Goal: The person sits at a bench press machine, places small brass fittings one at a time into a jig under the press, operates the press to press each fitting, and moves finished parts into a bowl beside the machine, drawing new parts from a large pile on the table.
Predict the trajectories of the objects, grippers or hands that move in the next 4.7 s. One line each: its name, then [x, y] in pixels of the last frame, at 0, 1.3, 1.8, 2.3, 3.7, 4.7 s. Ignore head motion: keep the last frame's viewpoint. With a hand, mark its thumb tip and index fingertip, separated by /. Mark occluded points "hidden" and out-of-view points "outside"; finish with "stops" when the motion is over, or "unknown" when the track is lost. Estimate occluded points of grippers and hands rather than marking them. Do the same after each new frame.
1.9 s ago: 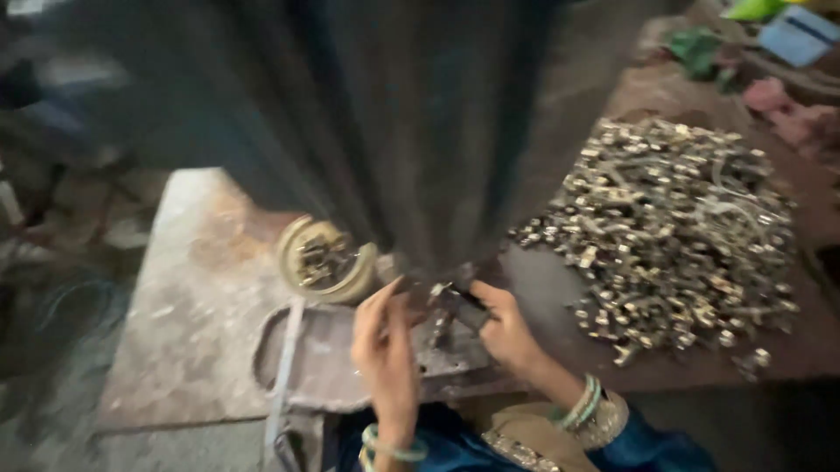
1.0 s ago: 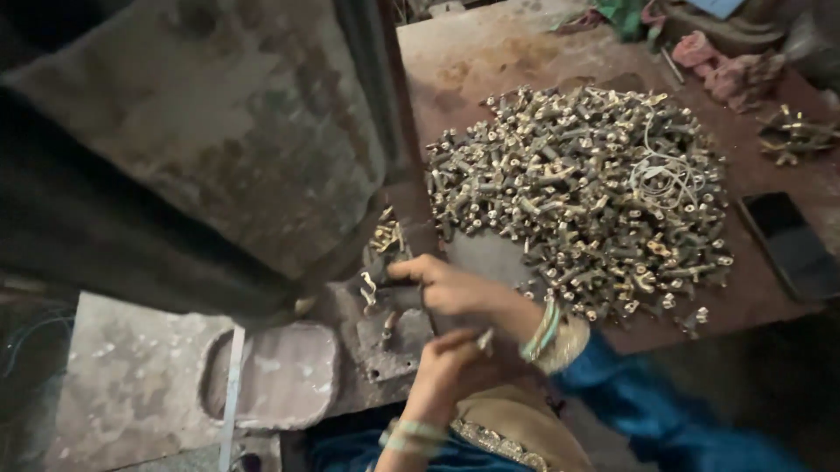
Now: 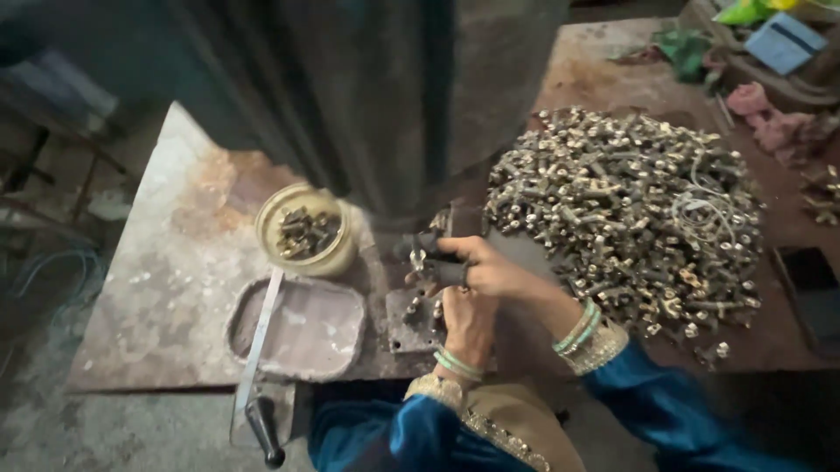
black-handled holding tool: [444, 265] [438, 266] [441, 268] [440, 281] [459, 285] [452, 281]
small brass fitting: [417, 260] [416, 246] [418, 250] [420, 258] [436, 274] hidden
small brass fitting: [441, 309] [429, 306] [429, 306] [429, 306] hidden [428, 258]
left hand: [483, 306]/[484, 307] [411, 351]/[406, 343] [401, 332]/[393, 324] [401, 323]/[397, 296] [390, 296]/[393, 277] [423, 271]/[412, 245]
right hand: [444, 276]/[424, 255] [432, 280]/[410, 258] [439, 285]/[415, 258] [440, 290]/[417, 269] [465, 293]/[457, 264] [442, 281]/[431, 260]

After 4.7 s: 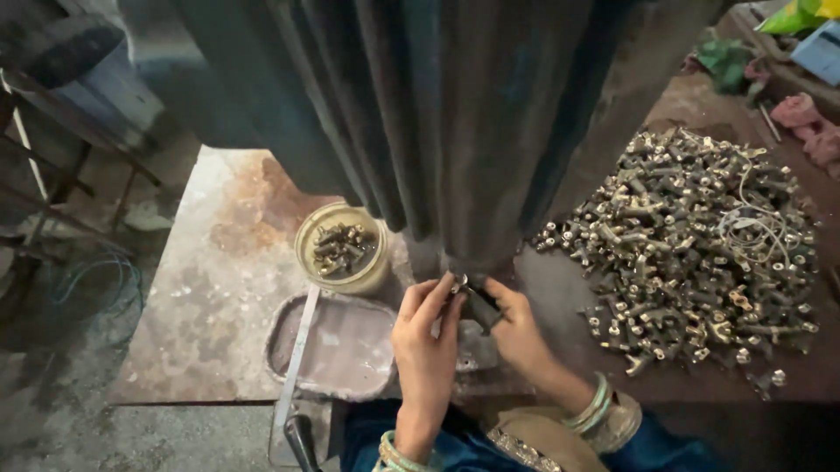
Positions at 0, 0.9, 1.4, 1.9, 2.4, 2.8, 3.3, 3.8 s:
black-handled holding tool: [482, 307] [484, 291] [463, 295] [479, 274] [477, 278] [475, 289] stops
small brass fitting: [461, 285] [460, 268] [439, 274] [452, 271] [451, 272] [453, 266] [457, 270] [450, 271]
small brass fitting: hidden [579, 250] [554, 307] [523, 347] [489, 336] [465, 329] stops
left hand: [459, 299]/[448, 272] [598, 258]/[576, 249] [554, 316]/[527, 303] [513, 368]/[516, 340] [468, 355]/[469, 330] [510, 396]/[517, 375] [358, 376]/[367, 359] [411, 372]/[408, 359]
right hand: [472, 307]/[460, 285] [487, 298]/[473, 275] [477, 301]/[460, 269] [471, 288]/[449, 280] [470, 292]/[448, 279] [484, 304]/[465, 273] [481, 316]/[456, 281] [476, 309]/[461, 282]

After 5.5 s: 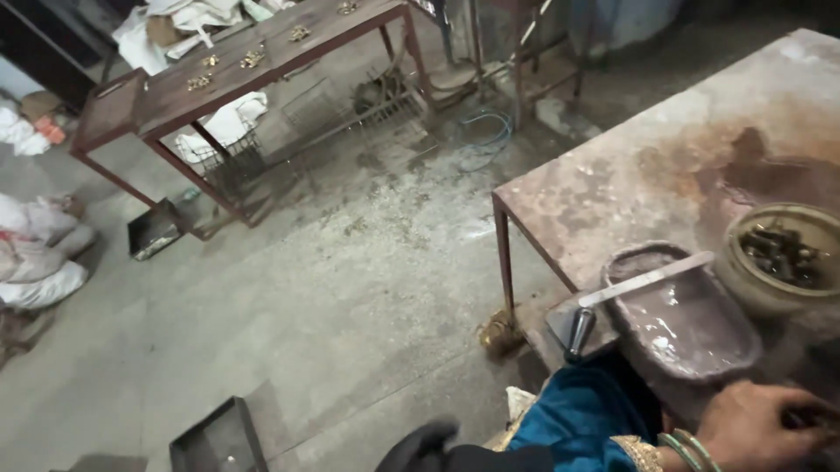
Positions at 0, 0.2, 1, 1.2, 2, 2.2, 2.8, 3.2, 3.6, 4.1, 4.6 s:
black-handled holding tool: hidden hidden outside outside [833, 439] outside outside outside [818, 437] outside outside
small brass fitting: hidden hidden outside outside [837, 396] [838, 402] [829, 246] hidden hidden hidden hidden
small brass fitting: [798, 442] [798, 442] [798, 442] [798, 442] [798, 442] [811, 439] outside outside [811, 392] outside outside
left hand: [829, 448]/[819, 424] [827, 446]/[827, 431] [757, 415]/[759, 394] [782, 402]/[780, 370] outside [770, 386]/[791, 384] [812, 258]/[821, 232] outside outside outside outside

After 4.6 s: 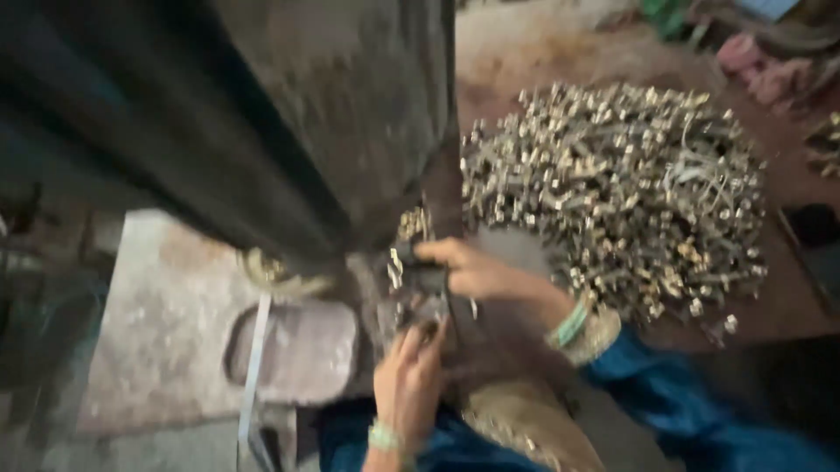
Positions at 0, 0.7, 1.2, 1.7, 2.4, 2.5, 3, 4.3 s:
black-handled holding tool: [424, 273] [421, 280] [420, 292] [421, 286] [417, 291] [417, 289] [429, 268] [431, 284]
small brass fitting: [395, 267] [401, 251] [405, 265] [404, 263] [401, 267] [399, 268] [406, 255] [405, 265]
small brass fitting: [434, 315] [410, 326] stops
left hand: [430, 343]/[441, 311] [435, 366]/[438, 348] [328, 386]/[329, 369] [374, 372]/[368, 361] [402, 364]/[388, 334] [411, 361]/[398, 323] [395, 319]/[378, 301] [326, 327]/[292, 313]
right hand: [417, 273]/[400, 264] [428, 295]/[397, 267] [422, 307]/[390, 274] [416, 293]/[392, 272] [416, 296]/[391, 276] [413, 297]/[390, 278] [432, 284]/[424, 260] [424, 296]/[407, 274]

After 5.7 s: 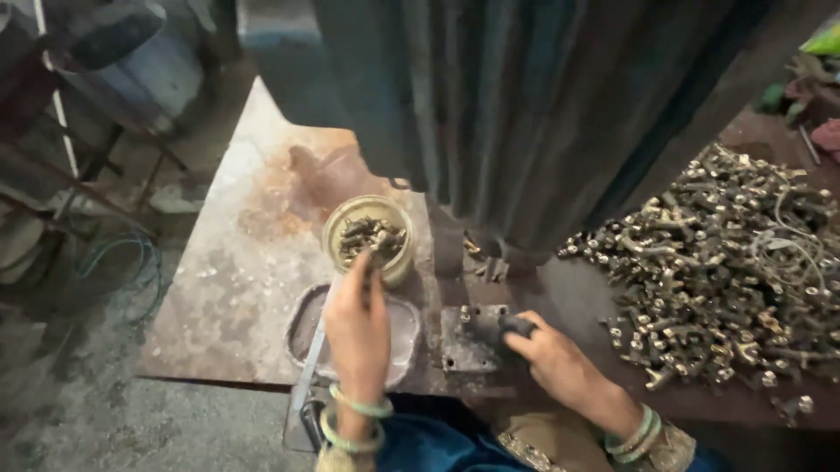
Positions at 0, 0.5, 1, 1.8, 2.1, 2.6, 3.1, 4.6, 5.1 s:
black-handled holding tool: [514, 326] [515, 305] [500, 291] [503, 285] [517, 273] [516, 280] [509, 297] stops
small brass fitting: hidden [499, 278] [476, 278] [480, 270] [493, 270] [492, 273] [495, 269] [489, 277] [487, 276]
small brass fitting: hidden hidden hidden [544, 398] [545, 344] [486, 312] [492, 340] stops
left hand: [387, 273]/[380, 251] [492, 297]/[487, 269] [595, 292]/[611, 266] [527, 410]/[525, 391] [527, 374]/[534, 340] [499, 351]/[494, 317] [529, 396]/[544, 378] [474, 371]/[465, 362] [471, 330]/[457, 316]
right hand: [536, 354]/[507, 330] [503, 303]/[496, 279] [508, 311]/[498, 280] [505, 301]/[489, 273] [508, 286]/[483, 270] [509, 291]/[485, 268] [516, 310]/[504, 276] [502, 309]/[480, 278] [499, 307]/[485, 278]

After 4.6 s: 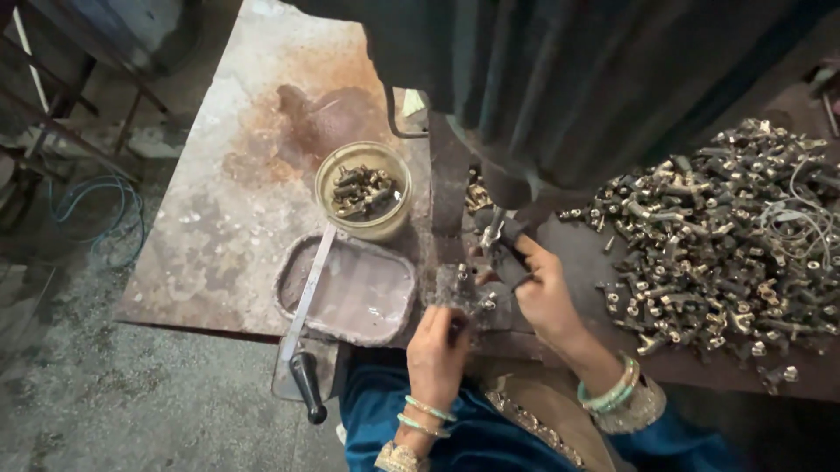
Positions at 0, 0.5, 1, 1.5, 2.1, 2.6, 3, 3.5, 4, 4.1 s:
black-handled holding tool: [508, 261] [507, 258] [512, 259] [512, 265] [514, 337] [501, 297] [514, 271] [493, 264] [506, 263] [499, 256]
small brass fitting: [492, 233] [489, 232] [493, 233] [485, 247] [469, 307] hidden hidden hidden hidden hidden
small brass fitting: [487, 303] [487, 303] [487, 303] [487, 303] [487, 303] [478, 288] [504, 247] [470, 245] [489, 237] [485, 229]
small brass fitting: hidden hidden hidden hidden hidden hidden hidden hidden [617, 293] [591, 314]
left hand: [470, 329]/[461, 320] [468, 288]/[455, 273] [455, 307]/[446, 283] [459, 273]/[439, 238] [458, 306]/[451, 284] [473, 311]/[460, 290] [506, 270]/[494, 244] [526, 323]/[525, 295] [620, 307]/[608, 295] [590, 337]/[577, 311]
right hand: [504, 268]/[482, 234] [500, 265]/[487, 234] [513, 279]/[499, 239] [499, 272]/[486, 248] [540, 340]/[506, 313] [506, 313]/[503, 296] [498, 272]/[492, 248] [516, 274]/[508, 241] [517, 279]/[505, 245] [516, 278]/[513, 240]

